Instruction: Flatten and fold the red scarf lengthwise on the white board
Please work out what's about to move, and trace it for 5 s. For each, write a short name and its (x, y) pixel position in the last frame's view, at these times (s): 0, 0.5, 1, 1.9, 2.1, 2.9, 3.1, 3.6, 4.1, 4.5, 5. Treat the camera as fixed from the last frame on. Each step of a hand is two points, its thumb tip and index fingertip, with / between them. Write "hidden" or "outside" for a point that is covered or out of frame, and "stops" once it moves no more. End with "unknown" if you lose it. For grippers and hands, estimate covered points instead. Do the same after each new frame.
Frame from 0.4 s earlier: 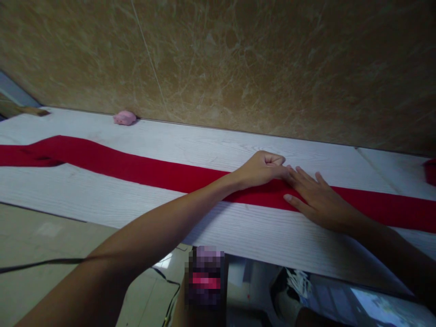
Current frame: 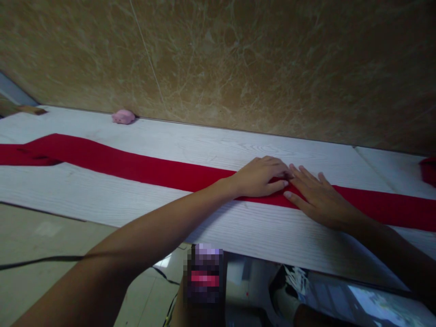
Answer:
left hand: (287, 184)/(287, 179) (288, 193)/(288, 170) (287, 191)/(284, 169) (290, 181)/(304, 167) (292, 194)/(298, 174) (292, 195)/(294, 172) (288, 198)/(286, 174) (288, 199)/(286, 174) (290, 202)/(285, 173) stops
right hand: (282, 193)/(279, 173) (286, 193)/(286, 170) (292, 191)/(287, 169) (297, 190)/(292, 168) (293, 193)/(288, 173) stops

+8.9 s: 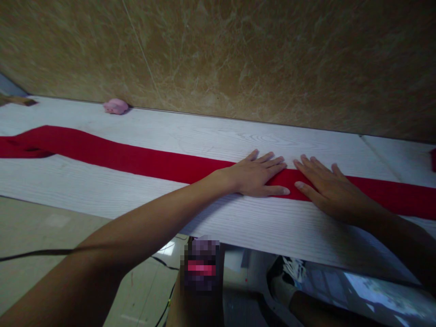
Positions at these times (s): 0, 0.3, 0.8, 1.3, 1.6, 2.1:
right hand: (297, 182)/(292, 161) (297, 182)/(291, 160) (290, 187)/(282, 164) (302, 186)/(296, 165) (346, 189)/(348, 165) (395, 205)/(389, 172)

